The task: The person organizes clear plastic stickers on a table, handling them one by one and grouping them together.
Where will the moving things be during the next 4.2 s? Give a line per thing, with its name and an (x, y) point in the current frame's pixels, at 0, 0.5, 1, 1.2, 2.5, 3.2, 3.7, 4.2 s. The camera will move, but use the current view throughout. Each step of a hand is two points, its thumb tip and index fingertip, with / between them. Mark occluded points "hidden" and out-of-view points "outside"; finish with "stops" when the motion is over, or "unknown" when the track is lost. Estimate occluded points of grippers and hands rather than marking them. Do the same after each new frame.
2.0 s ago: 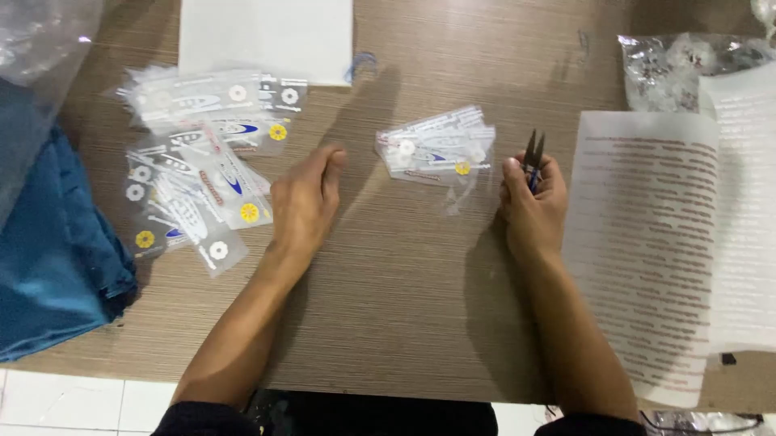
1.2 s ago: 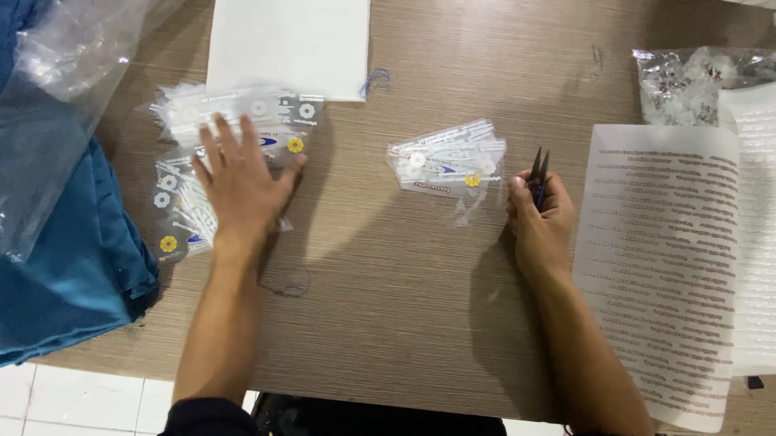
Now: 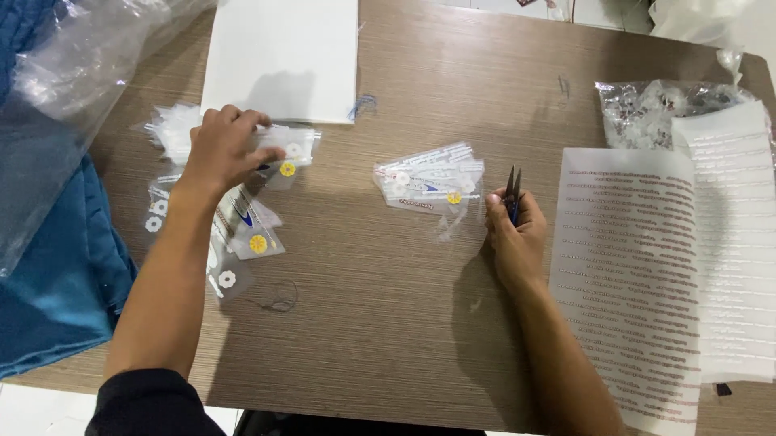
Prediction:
blue-handled thread snips: (512, 197) (508, 198) (503, 200) (501, 199) (470, 252) (446, 292) (463, 252) (458, 274)
stack of clear printed stickers: (264, 144) (264, 114) (322, 241) (321, 242) (359, 240) (387, 239) (404, 252) (398, 252)
left hand: (280, 149)/(264, 124) (275, 91)/(254, 83) (339, 229)/(345, 211) (336, 239)/(341, 204) (361, 223)/(366, 213) (393, 248)/(404, 230) (422, 285)/(425, 267) (399, 270)/(411, 257)
right hand: (491, 195)/(492, 196) (488, 200)/(488, 201) (481, 199)/(482, 200) (480, 198)/(481, 200) (434, 245)/(450, 241) (402, 310)/(428, 287) (444, 235)/(439, 219) (422, 263)/(433, 263)

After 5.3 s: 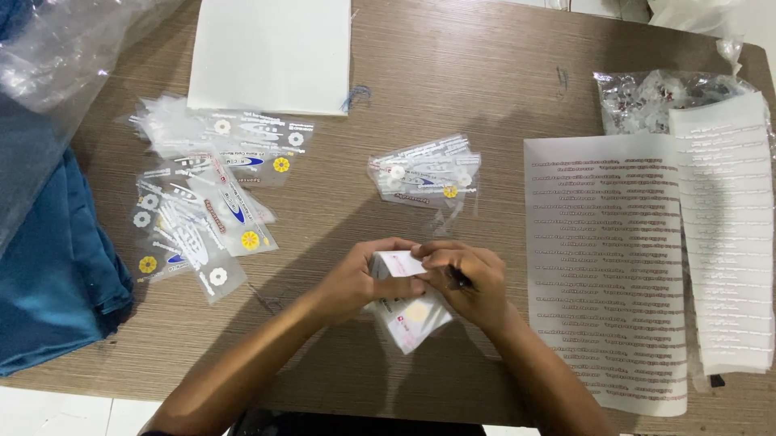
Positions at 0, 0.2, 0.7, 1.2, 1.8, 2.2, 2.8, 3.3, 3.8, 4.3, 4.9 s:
blue-handled thread snips: (458, 277) (456, 279) (467, 262) (470, 253) (466, 249) (463, 252) (458, 263) (470, 259) (462, 261) (464, 266) (458, 247)
left hand: (424, 291)/(429, 260) (419, 297)/(424, 253) (395, 272)/(419, 272) (409, 276)/(429, 276) (408, 261)/(431, 285) (424, 310)/(426, 299) (418, 332)/(425, 287) (418, 326)/(424, 290) (405, 326)/(423, 292) (398, 273)/(426, 281) (414, 333)/(412, 303)
right hand: (418, 267)/(424, 263) (419, 272)/(419, 269) (425, 254)/(436, 252) (438, 260)/(445, 253) (439, 250)/(435, 246) (433, 255)/(433, 248) (415, 292)/(433, 264) (440, 254)/(434, 247) (425, 264)/(429, 256) (422, 278)/(433, 270) (422, 262)/(425, 255)

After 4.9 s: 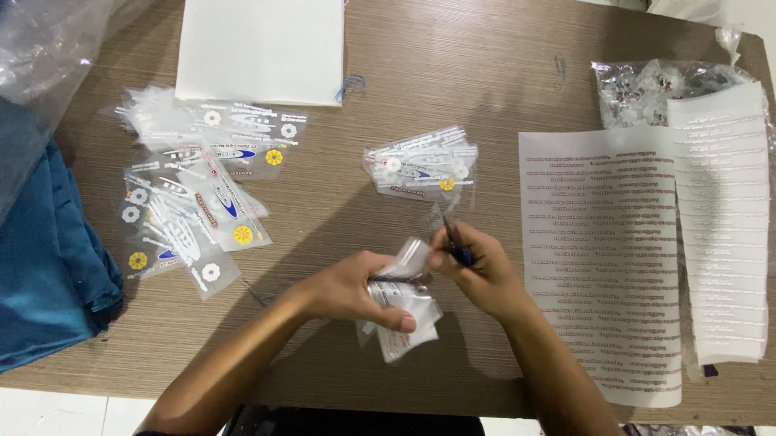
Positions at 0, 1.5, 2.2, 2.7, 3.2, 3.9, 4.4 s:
blue-handled thread snips: (456, 241) (526, 198) stops
clear sticker with flower and blue logo: hidden (423, 264) (427, 277) (428, 282) stops
clear sticker with white print: hidden (348, 314) (348, 314) (353, 315) (360, 308) (357, 308) (364, 306)
left hand: (412, 328)/(410, 298) (385, 237)/(376, 198) (407, 270)/(413, 241) (421, 288)/(424, 248) (417, 274)/(421, 255) (421, 276)/(429, 259) (426, 311)/(427, 260)
right hand: (419, 257)/(422, 249) (503, 190)/(498, 206) stops

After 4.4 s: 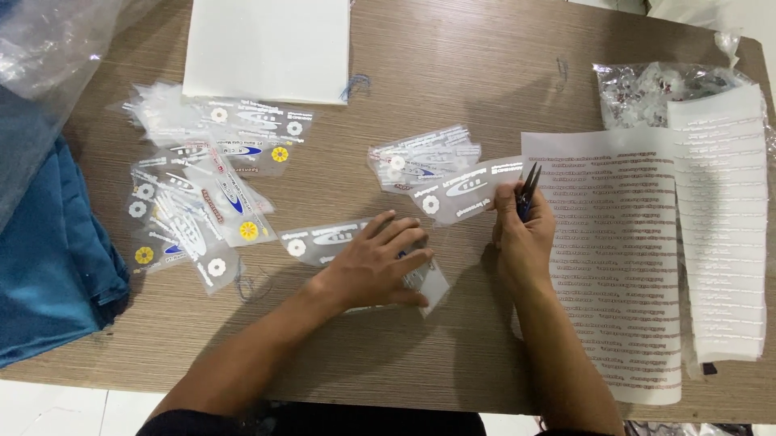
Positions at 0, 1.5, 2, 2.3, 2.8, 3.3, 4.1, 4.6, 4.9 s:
blue-handled thread snips: (526, 194) (469, 222) (486, 215) (489, 218) (479, 223) (465, 261) (518, 229) (489, 210) (492, 207)
clear sticker with flower and blue logo: (467, 190) (397, 200) (434, 207) (446, 232) (410, 246) (408, 224) (425, 224) (417, 208) (421, 206)
clear sticker with flower and blue logo: (427, 281) (397, 254) stops
clear sticker with white print: (370, 298) (351, 288) stops
left hand: (429, 305)/(430, 255) (348, 188)/(345, 184) (292, 166)/(315, 183) (349, 199)/(295, 135) (405, 225)/(417, 263) (330, 194)/(382, 189) (386, 218)/(362, 182) (370, 205)/(347, 180) (372, 208)/(369, 199)
right hand: (506, 186)/(501, 197) (444, 217)/(445, 222) (469, 213)/(470, 221) (455, 231)/(460, 219) (435, 227)/(439, 216) (425, 251)/(431, 246) (473, 228)/(470, 230) (456, 212)/(461, 197) (464, 206)/(465, 205)

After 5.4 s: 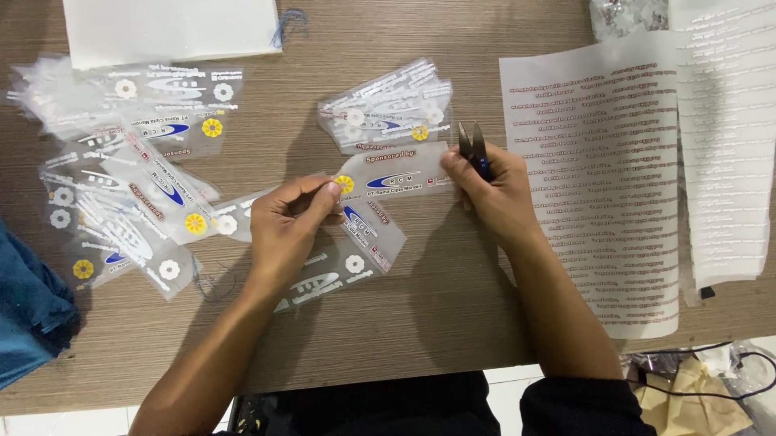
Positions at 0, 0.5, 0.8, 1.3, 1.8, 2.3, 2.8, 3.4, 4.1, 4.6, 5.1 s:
blue-handled thread snips: (475, 154) (475, 152) (475, 159) (483, 160) (405, 222) (421, 197) (428, 208) (442, 204) (473, 86) (472, 103) hidden
clear sticker with flower and blue logo: (394, 173) (401, 181) (403, 180) (404, 142) (336, 189) (361, 261) (364, 268) (380, 262) (377, 111) (372, 115) (372, 115)
left hand: (336, 186)/(335, 182) (318, 171)/(331, 185) (327, 191)/(320, 213) (307, 182)/(275, 140) (311, 192)/(326, 208) (366, 218)/(377, 230) (375, 229)/(385, 237) (379, 244)/(383, 240) (304, 169)/(307, 177) (314, 185)/(314, 166) (300, 178)/(308, 202)
right hand: (447, 155)/(446, 164) (452, 157)/(449, 168) (450, 160)/(448, 172) (448, 161)/(449, 159) (385, 242)/(394, 240) (424, 194)/(411, 211) (410, 203)/(415, 227) (416, 208)/(410, 206) (437, 93)/(441, 94) (453, 93)/(442, 96) (415, 243)/(388, 227)

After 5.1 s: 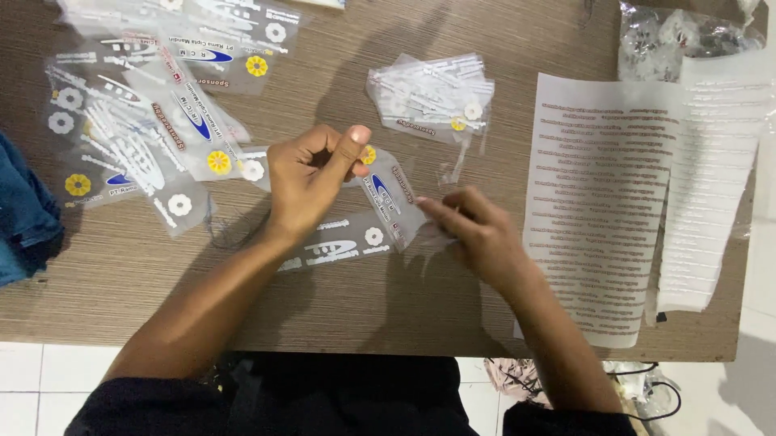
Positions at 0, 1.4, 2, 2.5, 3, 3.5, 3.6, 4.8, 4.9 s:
blue-handled thread snips: hidden (473, 184) (474, 182) (483, 183) (490, 183) (497, 180) (504, 177) (426, 198) (443, 198)
clear sticker with flower and blue logo: (395, 201) (414, 209) (403, 165) (406, 156) (405, 161) (411, 156) (419, 146) (442, 83) (442, 83)
clear sticker with flower and blue logo: hidden (395, 211) (395, 211) (395, 211) (395, 211) (395, 211) (395, 211) (402, 183) (412, 186)
left hand: (367, 132)/(365, 158) (424, 212)/(421, 205) (402, 162)/(399, 155) (393, 156)/(387, 151) (297, 121)/(357, 132) (268, 120)/(355, 136) (276, 117)/(363, 135) (296, 103)/(353, 122) (328, 111)/(361, 118)
right hand: (439, 225)/(420, 203) (464, 180)/(454, 218) (424, 189)/(438, 187) (471, 179)/(454, 183) (458, 186)/(457, 184) (465, 181)/(463, 179) (471, 179)/(468, 177) (402, 199)/(397, 164) (404, 194)/(410, 161)

